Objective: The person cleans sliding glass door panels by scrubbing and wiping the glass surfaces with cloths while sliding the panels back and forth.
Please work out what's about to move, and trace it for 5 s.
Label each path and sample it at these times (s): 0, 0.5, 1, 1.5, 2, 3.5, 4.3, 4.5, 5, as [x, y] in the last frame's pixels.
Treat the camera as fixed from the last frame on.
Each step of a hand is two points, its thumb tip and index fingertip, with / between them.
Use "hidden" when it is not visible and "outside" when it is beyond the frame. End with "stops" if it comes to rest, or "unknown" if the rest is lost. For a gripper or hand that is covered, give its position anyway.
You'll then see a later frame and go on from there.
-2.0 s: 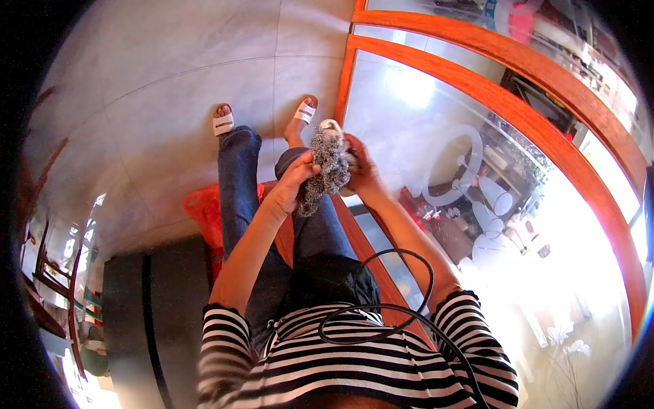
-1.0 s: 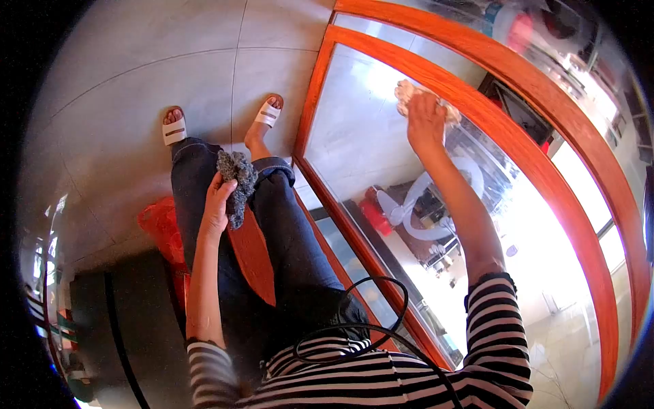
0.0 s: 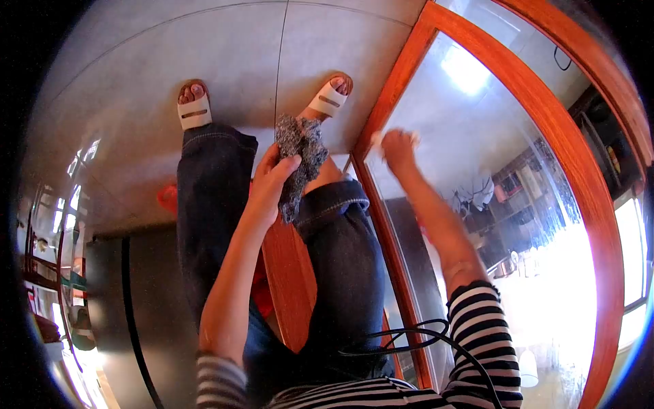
gray steel wool scrubber: [300, 158] [296, 158] [303, 160] [296, 164] [286, 168] [155, 348] [135, 408] outside [141, 406]
beige cleaning cloth: [391, 140] [439, 37] [376, 154] [494, 115] [415, 254] [498, 278] [545, 377] [485, 359] outside
left hand: [296, 156]/[299, 146] [293, 157]/[296, 143] [299, 162]/[302, 146] [294, 162]/[300, 148] [281, 167]/[290, 149] [156, 361]/[146, 333] outside/[126, 400] outside outside/[134, 395]
right hand: [392, 143]/[393, 136] [428, 46]/[431, 36] [365, 162]/[366, 153] [482, 134]/[487, 113] [414, 258]/[416, 243] [488, 288]/[497, 275] [529, 380]/[544, 378] [477, 359]/[487, 360] outside

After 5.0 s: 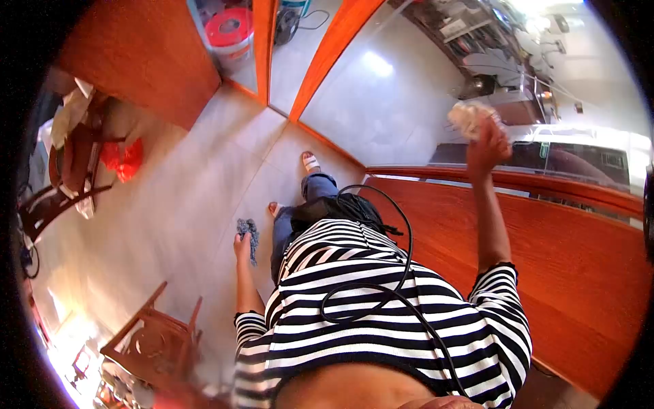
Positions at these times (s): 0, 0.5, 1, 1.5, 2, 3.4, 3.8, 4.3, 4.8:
gray steel wool scrubber: [247, 234] [247, 218] [240, 224] [237, 186] [211, 157] [198, 124] [214, 112] [200, 106] [206, 100]
beige cleaning cloth: [473, 120] [427, 112] [478, 38] [369, 29] [325, 34] hidden [582, 167] [437, 168] [346, 86]
wood-framed sliding glass door: [501, 92] [501, 92] [501, 92] [501, 92] [501, 92] [451, 28] outside outside [367, 17]
left hand: [249, 232]/[247, 234] [248, 216]/[245, 216] [242, 222]/[237, 225] [239, 190]/[233, 191] [211, 162]/[205, 162] [199, 124]/[198, 122] [207, 114]/[211, 107] [202, 105]/[203, 101] [205, 99]/[209, 97]
right hand: [481, 132]/[486, 117] [435, 116]/[431, 101] [474, 62]/[476, 36] [354, 38]/[369, 28] [331, 50]/[320, 37] unknown

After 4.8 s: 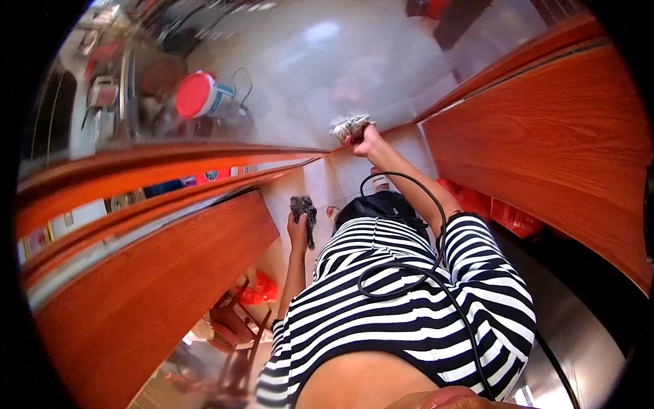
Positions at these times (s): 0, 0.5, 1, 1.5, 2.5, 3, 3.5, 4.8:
gray steel wool scrubber: [304, 214] [265, 200] [271, 174] [290, 175] [302, 142] [258, 113] [276, 90] [337, 14]
beige cleaning cloth: [352, 128] [369, 126] [404, 132] [402, 115] [412, 132] [415, 138] [411, 150] [261, 34]
wood-framed sliding glass door: [286, 56] [385, 30] [410, 19] [422, 46] [411, 99] [519, 146] [505, 204] [459, 126]
left hand: [304, 215]/[303, 210] [263, 202]/[262, 188] [269, 181]/[252, 151] [286, 181]/[287, 158] [298, 139]/[305, 142] [255, 108]/[260, 110] [275, 85]/[277, 90] [347, 13]/[347, 16]
right hand: [360, 119]/[350, 123] [373, 116]/[363, 118] [410, 124]/[400, 122] [404, 103]/[402, 108] [437, 135]/[430, 138] [414, 160]/[407, 161] [391, 176]/[384, 173] [257, 39]/[227, 35]

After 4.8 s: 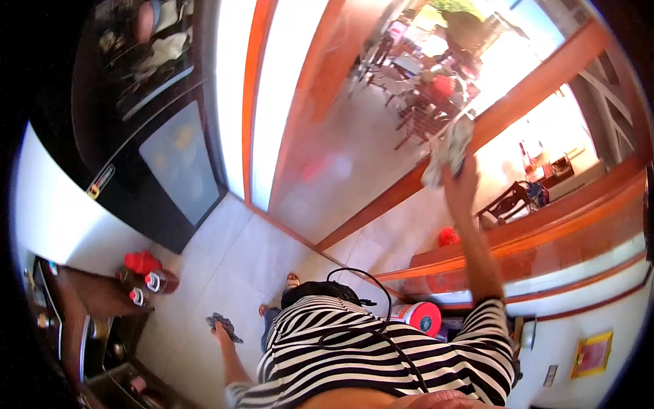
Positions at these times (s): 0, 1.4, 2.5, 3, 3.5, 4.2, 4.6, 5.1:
gray steel wool scrubber: [224, 326] [238, 281] [227, 259] hidden hidden hidden [195, 247] [196, 237]
beige cleaning cloth: [450, 150] hidden outside hidden hidden hidden hidden hidden
wood-framed sliding glass door: [393, 97] [408, 13] stops
left hand: [217, 317]/[218, 317] [233, 272]/[234, 270] [223, 249]/[221, 249] [195, 224]/[196, 223] [210, 209]/[211, 211] [200, 228]/[201, 230] [193, 236]/[195, 238] [196, 225]/[197, 226]

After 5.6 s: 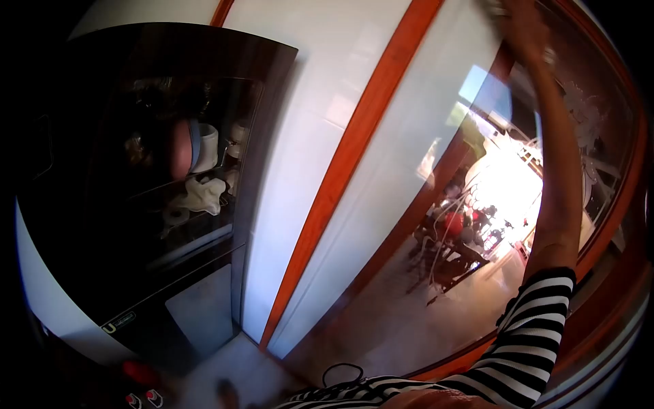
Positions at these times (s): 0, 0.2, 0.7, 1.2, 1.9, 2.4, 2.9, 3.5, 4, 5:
gray steel wool scrubber: [226, 389] [228, 386] [233, 381] [238, 376] [221, 397] [281, 394] [263, 387] [252, 408] [248, 401] outside
beige cleaning cloth: [511, 15] [429, 51] [529, 172] [563, 265] [584, 271] [488, 347] [414, 378] [487, 317] [388, 341] [331, 317]
left hand: [231, 384]/[231, 384] [234, 381]/[234, 381] [248, 371]/[248, 369] [242, 375]/[237, 370] [221, 392]/[220, 390] [284, 391]/[282, 390] [266, 387]/[260, 384] outside/[248, 408] [251, 401]/[243, 398] outside
right hand: [505, 22]/[506, 7] [431, 67]/[418, 51] unknown

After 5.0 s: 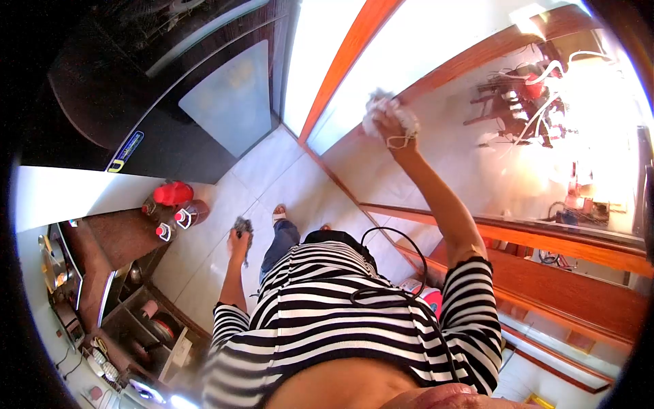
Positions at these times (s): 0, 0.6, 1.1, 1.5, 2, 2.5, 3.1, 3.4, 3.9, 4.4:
gray steel wool scrubber: [243, 231] [253, 215] [230, 235] [263, 195] [496, 26] [512, 10] [490, 55] [493, 36] [479, 51] [508, 28]
beige cleaning cloth: [388, 115] outside [367, 99] [385, 208] [386, 234] [386, 257] hidden hidden hidden hidden
left hand: [246, 232]/[239, 231] [256, 216]/[250, 216] [232, 232]/[231, 232] [267, 198]/[262, 194] [480, 41]/[480, 15] [495, 23]/[501, 4] [474, 50]/[495, 37] [472, 44]/[489, 27] [461, 47]/[479, 32] [483, 36]/[498, 20]

